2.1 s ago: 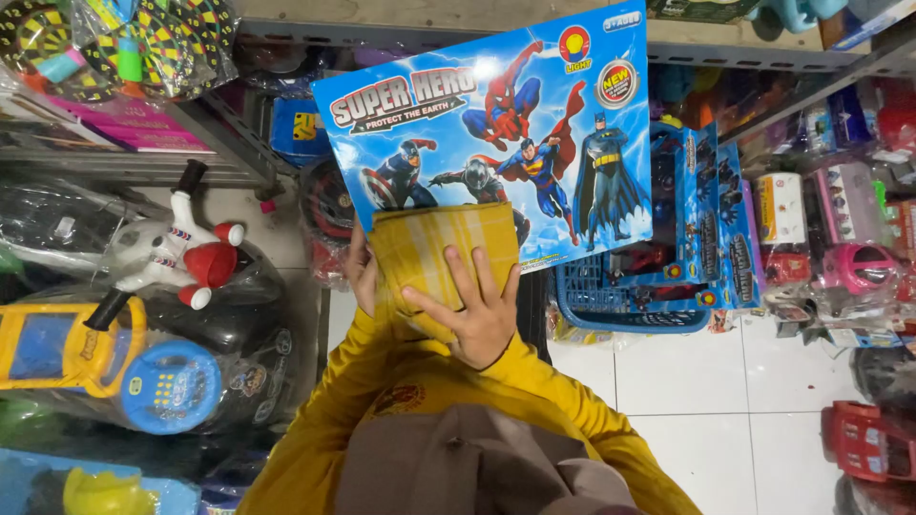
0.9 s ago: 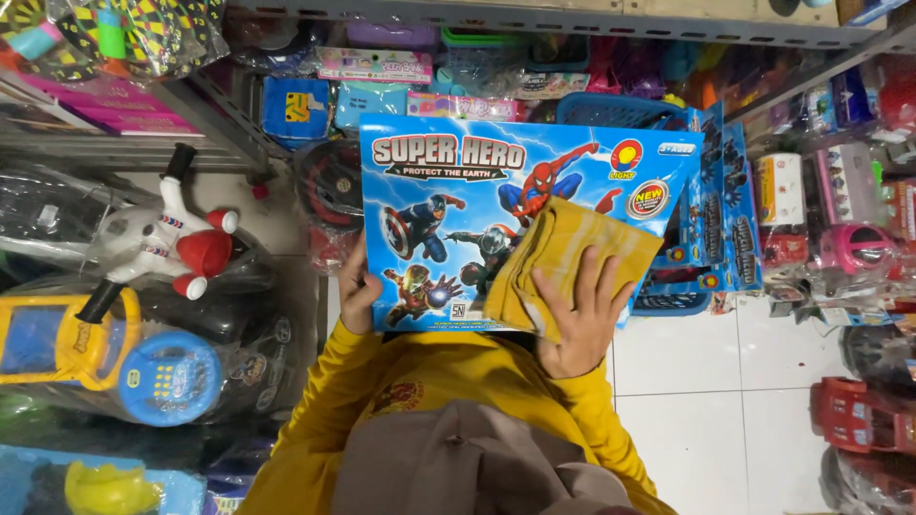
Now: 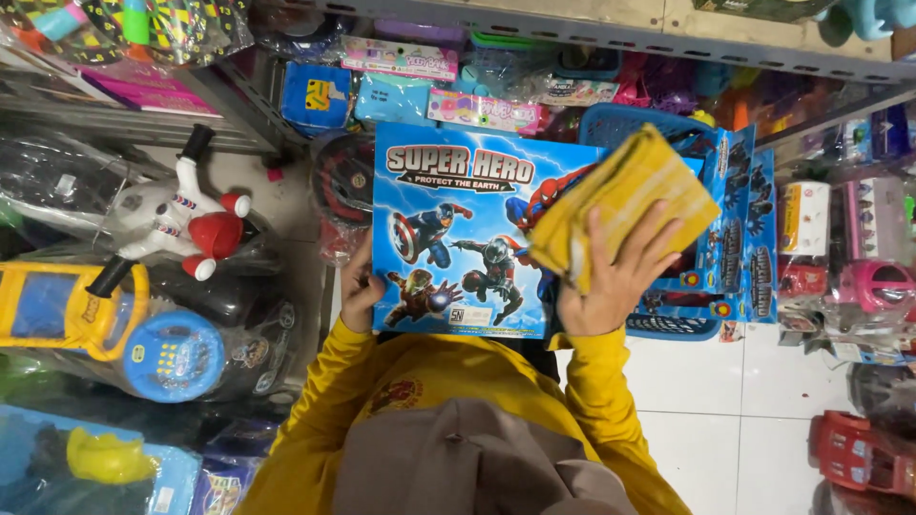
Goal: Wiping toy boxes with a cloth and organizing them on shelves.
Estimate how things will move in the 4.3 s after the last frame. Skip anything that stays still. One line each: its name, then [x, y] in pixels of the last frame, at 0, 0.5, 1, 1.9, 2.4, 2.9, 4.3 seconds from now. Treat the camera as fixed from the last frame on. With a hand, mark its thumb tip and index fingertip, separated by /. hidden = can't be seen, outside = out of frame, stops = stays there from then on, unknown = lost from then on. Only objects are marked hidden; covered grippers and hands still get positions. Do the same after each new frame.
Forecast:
yellow striped cloth: [624, 207] [537, 207] [539, 183] [666, 278] [735, 355] [562, 302] [500, 218]
blue Super Hero figure box: [508, 229] [533, 228] [545, 222] [509, 194] [635, 174] [558, 139] [541, 248]
left hand: [377, 279]/[381, 221] [395, 268]/[401, 212] [404, 259]/[409, 208] [363, 234]/[370, 196] [454, 216]/[439, 149] [542, 253]/[529, 187] [420, 245]/[430, 203]
right hand: [569, 258]/[592, 206] [508, 252]/[505, 207] [499, 235]/[506, 188] [632, 302]/[624, 266] [642, 330]/[641, 304] [547, 335]/[553, 330] [494, 273]/[486, 211]

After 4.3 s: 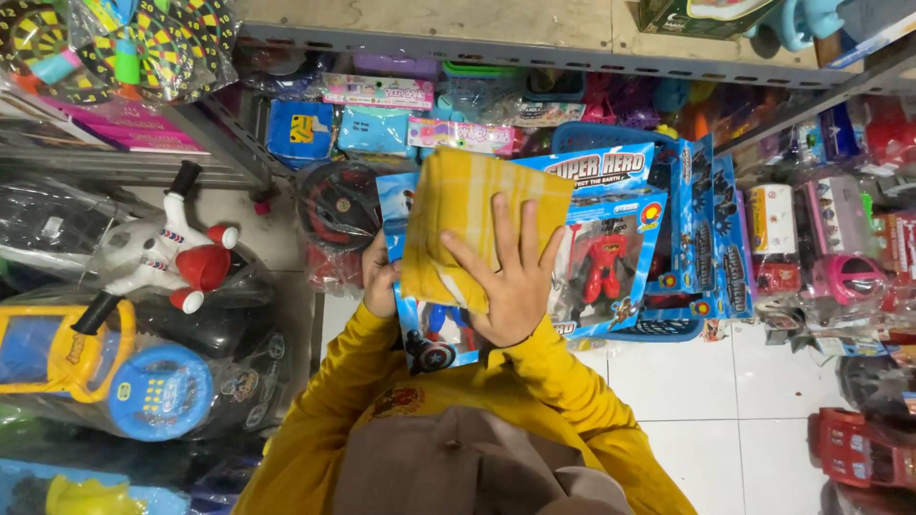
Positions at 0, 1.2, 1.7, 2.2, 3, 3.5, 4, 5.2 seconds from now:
yellow striped cloth: [479, 226] [520, 202] [594, 188] [612, 222] [601, 227] [544, 256] [570, 250] [451, 255]
blue Super Hero figure box: [522, 255] [498, 236] [483, 234] [479, 239] [482, 218] [488, 213] [476, 199] [507, 193]
left hand: [405, 259]/[412, 219] [374, 229]/[390, 189] [355, 230]/[366, 187] [341, 232]/[365, 192] [361, 249]/[355, 174] [376, 245]/[365, 173] [356, 243]/[347, 172] [382, 225]/[375, 163]
right hand: [478, 280]/[465, 220] [503, 261]/[502, 200] [539, 243]/[575, 188] [581, 264]/[613, 221] [552, 284]/[571, 227] [524, 302]/[528, 250] [535, 296]/[542, 251] [458, 297]/[435, 250]

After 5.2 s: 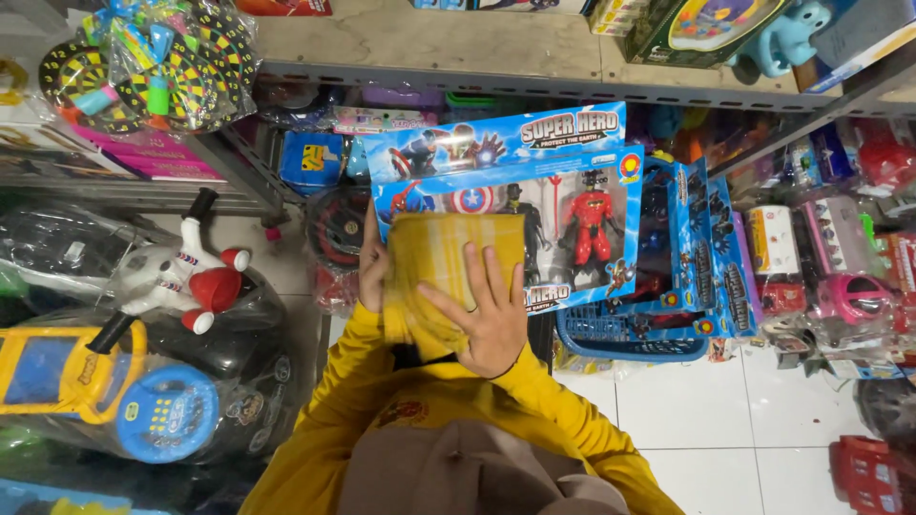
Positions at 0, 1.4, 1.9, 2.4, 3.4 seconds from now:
yellow striped cloth: [451, 275] [581, 226] [645, 253] [568, 272] [568, 272]
blue Super Hero figure box: [504, 217] [482, 254] [452, 216] [371, 174] [336, 122]
left hand: [386, 247]/[380, 191] [364, 271]/[361, 213] [334, 266]/[330, 214] [304, 297]/[264, 257] [394, 236]/[312, 188]
right hand: [458, 316]/[436, 271] [557, 275]/[572, 226] [624, 268]/[643, 258] [514, 253]/[531, 211] [402, 185]/[409, 125]

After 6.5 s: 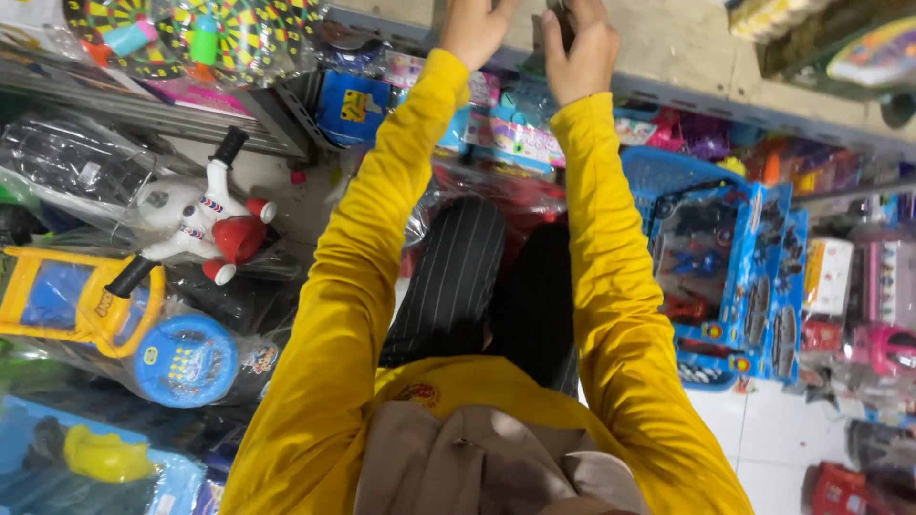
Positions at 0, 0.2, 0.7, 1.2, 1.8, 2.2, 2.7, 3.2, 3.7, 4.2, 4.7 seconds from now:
yellow striped cloth: [735, 305] [735, 305] [735, 305] [735, 305] hidden hidden hidden [762, 331] [618, 299] [638, 293] [687, 341]
blue Super Hero figure box: [708, 269] [708, 269] [708, 269] [707, 271] [722, 320] [618, 277] [587, 266] [533, 254] [453, 238] [461, 235] [516, 279]
right hand: [549, 18]/[562, 0] [597, 97]/[611, 65] [704, 311]/[738, 303] [687, 320]/[719, 332] [789, 400]/[810, 378] [733, 327]/[705, 289] [667, 302]/[647, 280] [771, 375]/[768, 334] [609, 296]/[611, 276] [624, 288]/[626, 273] [656, 357]/[656, 318]

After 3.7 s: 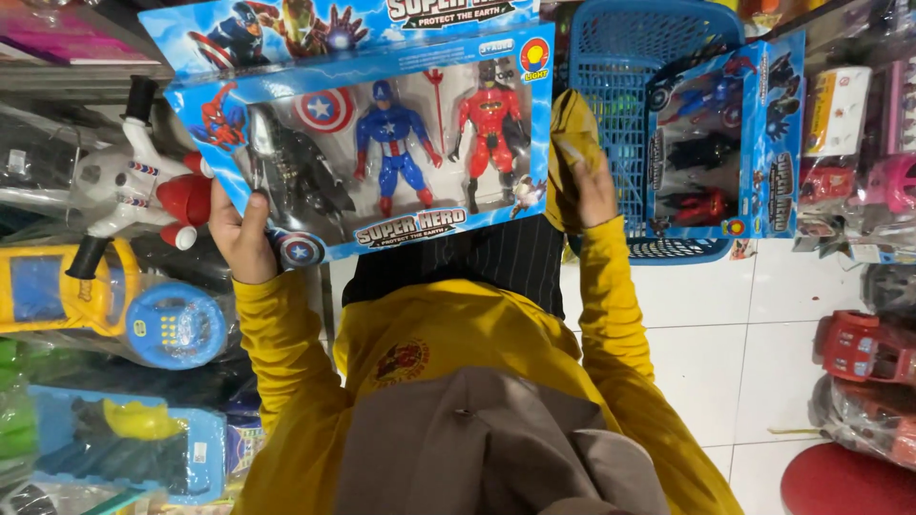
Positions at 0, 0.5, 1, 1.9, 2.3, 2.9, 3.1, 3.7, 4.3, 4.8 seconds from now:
yellow striped cloth: [572, 157] [597, 146] [634, 179] [601, 238] [611, 243] [639, 232] [660, 240] [617, 268] [615, 267] [668, 241]
blue Super Hero figure box: [372, 129] [383, 123] [456, 160] [443, 152] [456, 159] [464, 166] [469, 196] [446, 179] [441, 171] [461, 200]
left hand: [257, 195]/[242, 160] [262, 186]/[252, 155] [320, 192]/[308, 154] [301, 220]/[267, 160] [304, 220]/[273, 163] [304, 230]/[276, 166] [310, 232]/[286, 167] [289, 237]/[260, 169] [292, 241]/[262, 174] [302, 240]/[281, 177]
right hand: [578, 164]/[579, 140] [596, 151]/[597, 133] [630, 218]/[627, 174] [611, 257]/[640, 180] [614, 256]/[642, 188] [630, 253]/[653, 204] [635, 259]/[659, 202] [607, 267]/[651, 179] [608, 263]/[654, 179] [625, 256]/[656, 194]

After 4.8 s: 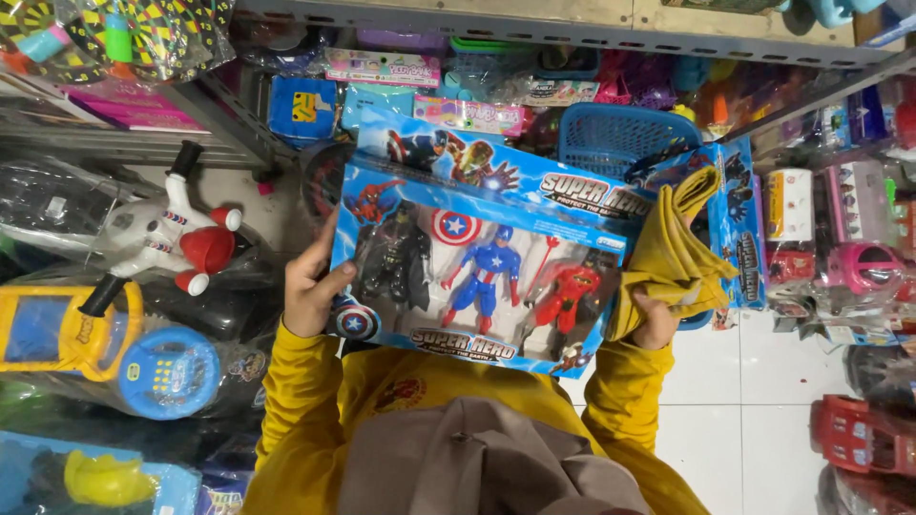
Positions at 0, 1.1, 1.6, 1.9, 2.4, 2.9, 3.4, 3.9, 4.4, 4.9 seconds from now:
yellow striped cloth: [676, 255] [722, 274] [707, 240] [663, 228] [640, 216] [683, 184] [655, 230] [713, 187] [639, 247] [689, 179]
blue Super Hero figure box: [487, 246] [531, 178] [534, 224] [514, 223] [490, 228] [502, 231] [502, 244] [514, 233] [498, 242] [503, 233]
left hand: [352, 265]/[339, 212] [414, 270]/[381, 208] [330, 225]/[404, 194] [437, 281]/[436, 210] [417, 284]/[407, 222] [416, 309]/[413, 242] [409, 311]/[411, 244] [421, 316]/[425, 251] [416, 319]/[416, 252] [416, 318]/[417, 255]
right hand: [631, 301]/[655, 250] [668, 273]/[658, 246] [642, 256]/[623, 238] [610, 255]/[612, 238] [597, 255]/[615, 227] [618, 249]/[626, 228] [614, 282]/[632, 246] [639, 266]/[655, 233] [605, 288]/[628, 247] [614, 260]/[621, 242]

